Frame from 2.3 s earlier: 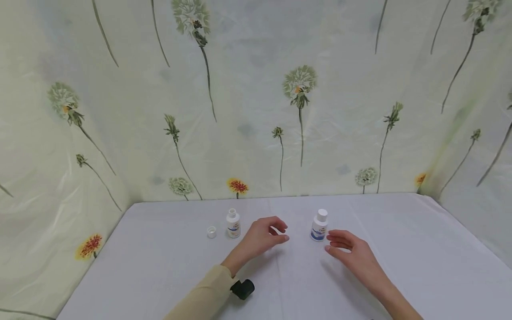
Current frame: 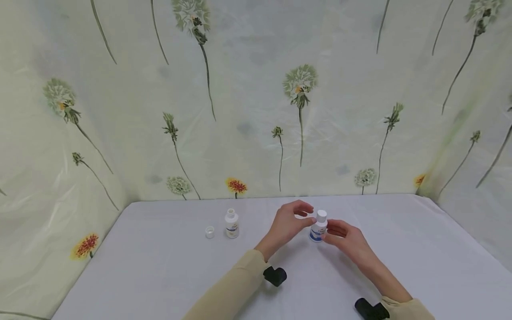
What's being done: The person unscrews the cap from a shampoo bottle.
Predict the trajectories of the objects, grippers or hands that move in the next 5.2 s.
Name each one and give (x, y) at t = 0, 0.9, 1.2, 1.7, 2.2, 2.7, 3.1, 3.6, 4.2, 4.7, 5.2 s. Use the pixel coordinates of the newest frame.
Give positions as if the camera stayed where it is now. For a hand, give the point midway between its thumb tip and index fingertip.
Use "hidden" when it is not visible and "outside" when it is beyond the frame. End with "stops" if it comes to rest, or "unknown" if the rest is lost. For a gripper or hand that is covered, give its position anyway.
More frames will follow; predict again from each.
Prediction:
small white bottle with blue label: (318, 230) (317, 230) (317, 230) (314, 232) (310, 235) (304, 234) (298, 236) (292, 239) (284, 243) (280, 251) (281, 256)
white screw cap: (322, 215) (321, 215) (321, 216) (316, 215) (312, 217) (305, 218) (300, 218) (293, 221) (286, 223) (281, 231) (280, 237)
left hand: (323, 212) (329, 213) (329, 214) (325, 213) (321, 214) (314, 214) (308, 214) (302, 218) (295, 219) (291, 227) (291, 233)
right hand: (330, 225) (323, 224) (322, 225) (319, 225) (315, 226) (309, 228) (303, 229) (296, 232) (289, 235) (284, 244) (284, 249)

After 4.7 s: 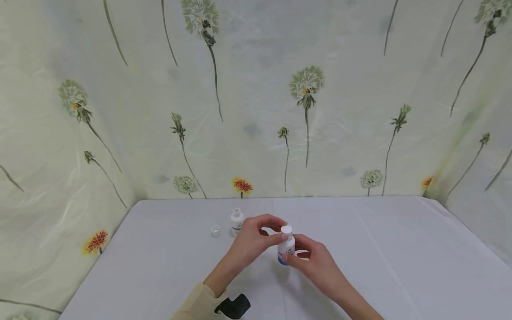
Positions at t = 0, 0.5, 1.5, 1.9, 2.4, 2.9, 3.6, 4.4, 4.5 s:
white screw cap: (286, 231) (285, 236) (282, 238) (278, 239) (275, 242) stops
left hand: (296, 227) (296, 232) (296, 234) (292, 234) (287, 239) stops

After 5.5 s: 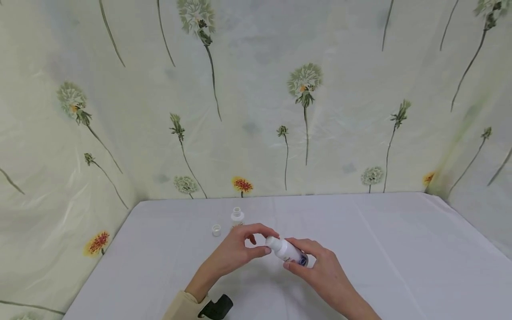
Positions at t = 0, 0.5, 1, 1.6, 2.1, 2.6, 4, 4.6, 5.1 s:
small white bottle with blue label: (292, 253) (292, 254) (292, 255) (291, 256) (293, 256) (293, 255) (295, 246) (296, 243) (301, 241)
right hand: (292, 249) (292, 249) (291, 249) (291, 252) (293, 252) (294, 251) (299, 240) (300, 238) (305, 235)

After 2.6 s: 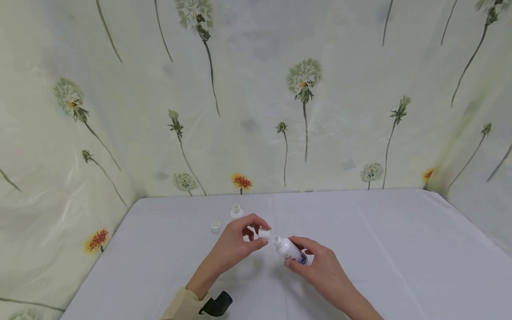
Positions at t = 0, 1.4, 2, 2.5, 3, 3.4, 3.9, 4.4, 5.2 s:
small white bottle with blue label: (292, 252) (294, 243) (295, 240) (301, 237) (306, 234) (314, 230) (326, 223) (336, 218) (339, 220)
white screw cap: (264, 234) (268, 238) (268, 237) (267, 237) (275, 238) (281, 237) (290, 235) (297, 229) (308, 227)
left hand: (278, 232) (281, 236) (280, 235) (280, 236) (286, 237) (292, 235) (301, 234) (307, 228) (317, 226)
right hand: (294, 248) (298, 237) (299, 235) (304, 232) (310, 228) (319, 224) (331, 219) (342, 213) (346, 215)

